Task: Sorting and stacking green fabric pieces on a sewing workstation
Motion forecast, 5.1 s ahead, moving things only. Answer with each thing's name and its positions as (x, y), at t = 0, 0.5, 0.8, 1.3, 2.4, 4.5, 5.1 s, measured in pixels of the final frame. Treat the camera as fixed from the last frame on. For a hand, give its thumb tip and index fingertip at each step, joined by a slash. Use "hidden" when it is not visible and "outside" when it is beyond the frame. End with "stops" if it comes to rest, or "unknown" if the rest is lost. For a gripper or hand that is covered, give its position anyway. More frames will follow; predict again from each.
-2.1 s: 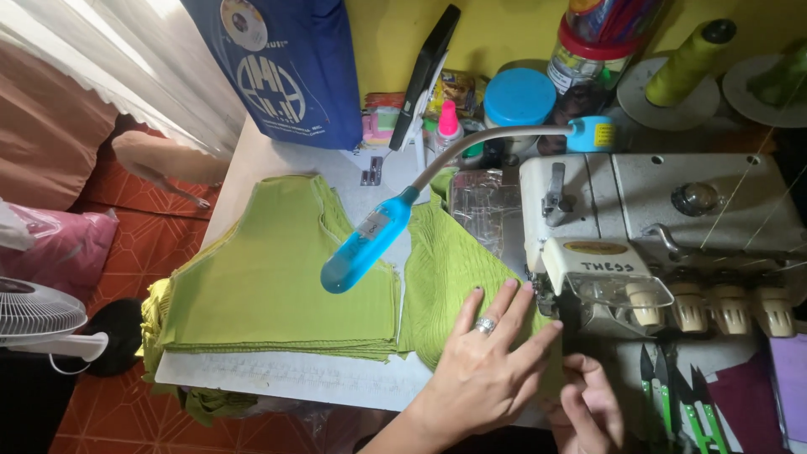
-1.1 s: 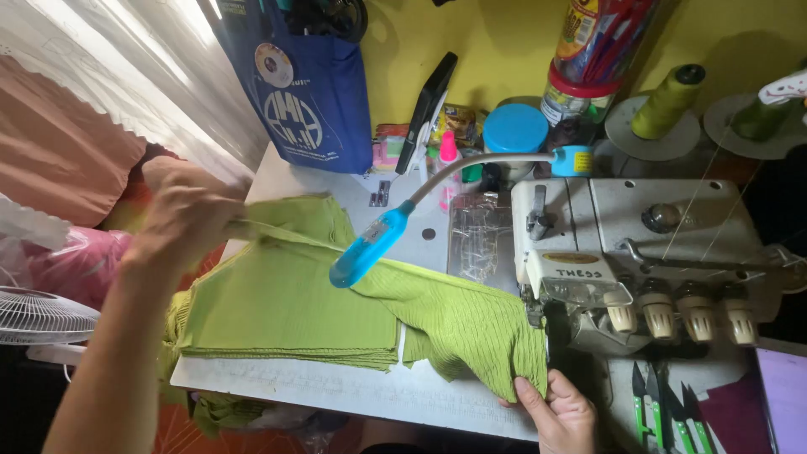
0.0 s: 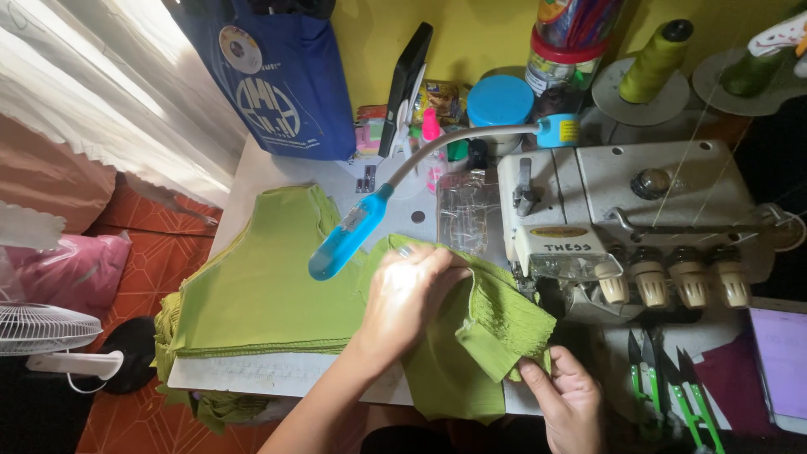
green ribbed fabric piece: (456, 340) (469, 349) (472, 338) (477, 349) (456, 334) (444, 296) (434, 300)
green-handled thread snips: (691, 401) (691, 401) (691, 401) (691, 401) (691, 401) (702, 399) (503, 288)
left hand: (469, 283)/(454, 266) (519, 310)/(501, 287) (518, 285)/(493, 275) (529, 304)/(488, 299) (491, 285)/(470, 277) (431, 268)/(426, 277) (427, 290)/(422, 297)
right hand: (524, 364)/(523, 351) (544, 363)/(539, 354) (593, 353)/(538, 343) (592, 356)/(535, 341) (494, 367)/(491, 371) (700, 416)/(690, 396) (502, 310)/(495, 301)

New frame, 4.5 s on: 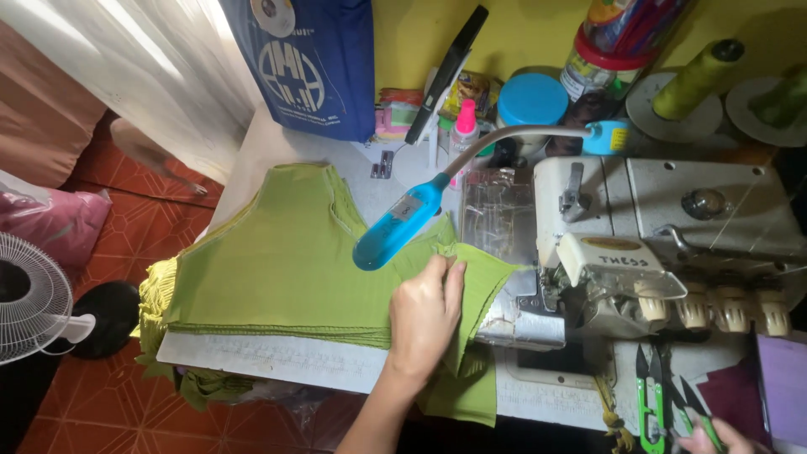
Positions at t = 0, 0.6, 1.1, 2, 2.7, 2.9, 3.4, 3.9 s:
green ribbed fabric piece: (469, 296) (462, 301) (350, 291) (358, 323) (509, 376) (521, 363) (526, 367) (507, 331)
green-handled thread snips: (697, 419) (538, 294) (712, 399) (695, 407) stops
left hand: (460, 266)/(451, 275) (456, 289)/(449, 296) (233, 244)/(235, 219) (436, 433)/(430, 424) (499, 294)/(513, 283) (538, 342)/(537, 304) (550, 322)/(545, 269) (534, 247)/(530, 205)
right hand: (696, 434)/(687, 414) (533, 318)/(527, 308) (695, 408)/(723, 393) (455, 442)/(405, 382) (514, 417)/(539, 357) (521, 418)/(538, 367) (530, 416)/(541, 392) (535, 415)/(535, 392)

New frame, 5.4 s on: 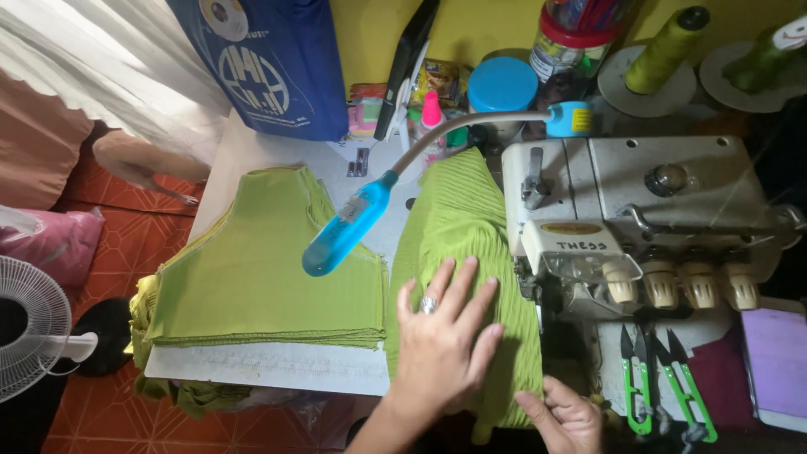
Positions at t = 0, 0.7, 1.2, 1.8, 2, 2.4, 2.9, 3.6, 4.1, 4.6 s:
green ribbed fabric piece: (467, 271) (472, 289) (463, 256) (439, 243) (431, 254) (427, 257) (432, 256) (407, 282) (462, 329) (446, 310)
left hand: (503, 328)/(493, 282) (489, 219)/(482, 182) (471, 163)/(468, 154) (390, 178)/(374, 190) (363, 194)/(350, 198) (495, 340)/(506, 293) (514, 342)/(531, 317) (221, 225)/(211, 227) (501, 309)/(493, 301) (533, 312)/(509, 303)
right hand: (516, 395)/(516, 369) (507, 378)/(520, 344) (505, 346)/(506, 314) (459, 341)/(481, 304) (467, 339)/(476, 316) (504, 360)/(502, 359) (527, 367)/(519, 348) (513, 358)/(506, 344) (518, 363)/(517, 354) (514, 368)/(517, 350)

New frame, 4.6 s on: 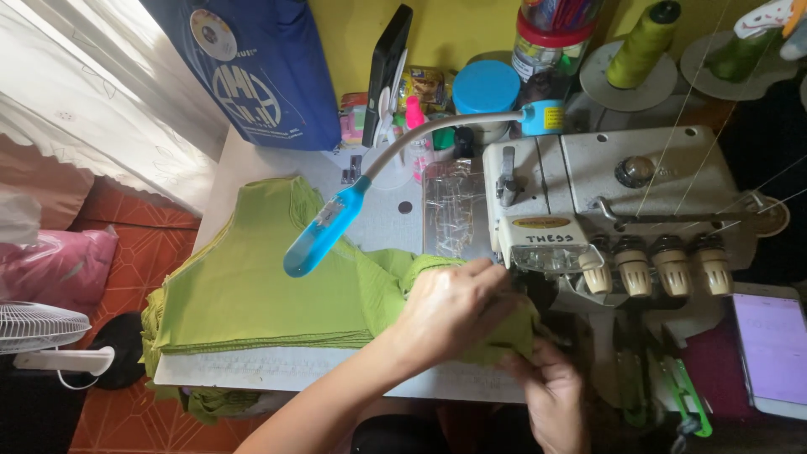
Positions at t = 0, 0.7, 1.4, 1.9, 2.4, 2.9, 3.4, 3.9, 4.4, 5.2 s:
green ribbed fabric piece: (435, 303) (425, 303) (441, 315) (425, 301) (421, 294) (402, 266) (397, 272) (388, 300) (379, 294) (569, 419)
green-handled thread snips: (678, 382) (678, 382) (678, 382) (678, 382) (678, 382) (678, 382) (680, 373) (538, 344) (535, 348) (635, 378)
left hand: (514, 299)/(491, 291) (507, 281)/(482, 283) (482, 281)/(466, 266) (518, 349)/(517, 296) (497, 321)/(484, 311) (489, 276)/(466, 254) (443, 250)/(423, 214) (416, 295)/(400, 257) (446, 338)/(422, 308) unknown
right hand: (506, 357)/(508, 339) (513, 351)/(505, 336) (483, 361)/(474, 374) (529, 367)/(512, 374) (523, 341)/(512, 377) (561, 325)/(549, 342) (668, 400)/(704, 375) (520, 366)/(542, 324) (533, 361)/(530, 328) (614, 423)/(588, 375)

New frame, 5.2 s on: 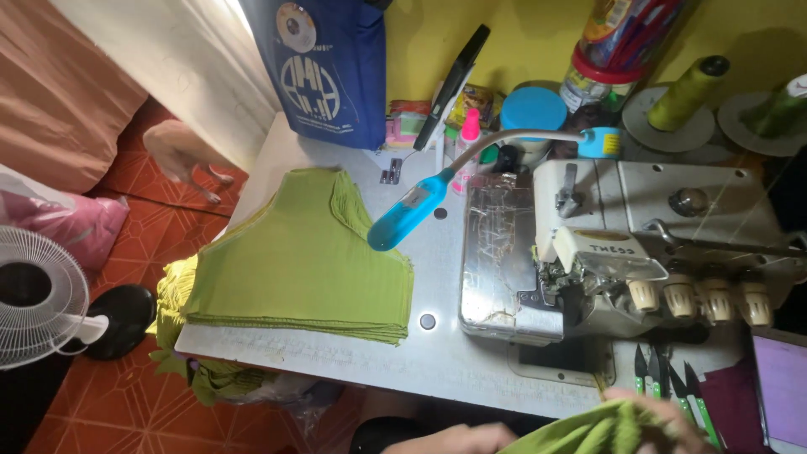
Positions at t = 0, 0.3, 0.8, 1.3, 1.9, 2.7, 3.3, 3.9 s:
green ribbed fabric piece: (586, 434) (534, 408) (538, 413) (520, 418) (461, 427) (410, 425) (270, 216) (297, 264)
right hand: (632, 441)/(606, 394) (642, 374)/(659, 372) (628, 367)/(619, 360) (621, 382)/(614, 366) (536, 401)/(535, 382) (526, 421)/(565, 436) (383, 283)/(362, 277) (390, 329)/(372, 322)

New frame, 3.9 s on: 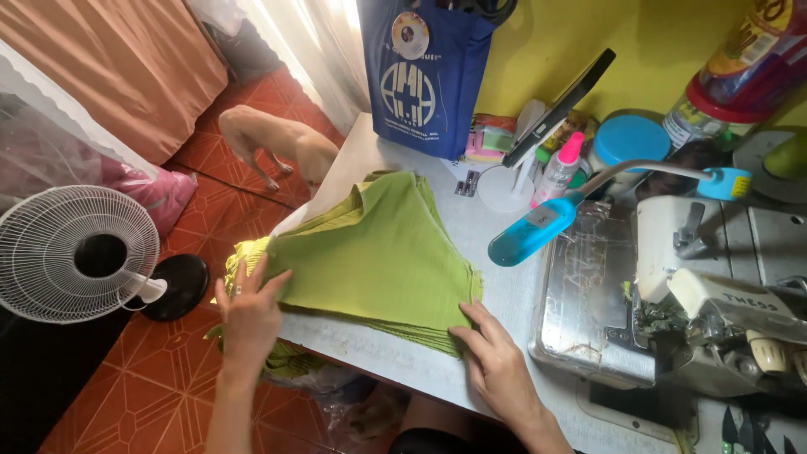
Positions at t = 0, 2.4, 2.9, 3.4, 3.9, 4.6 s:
green ribbed fabric piece: hidden hidden hidden (525, 429) (442, 340) (433, 383)

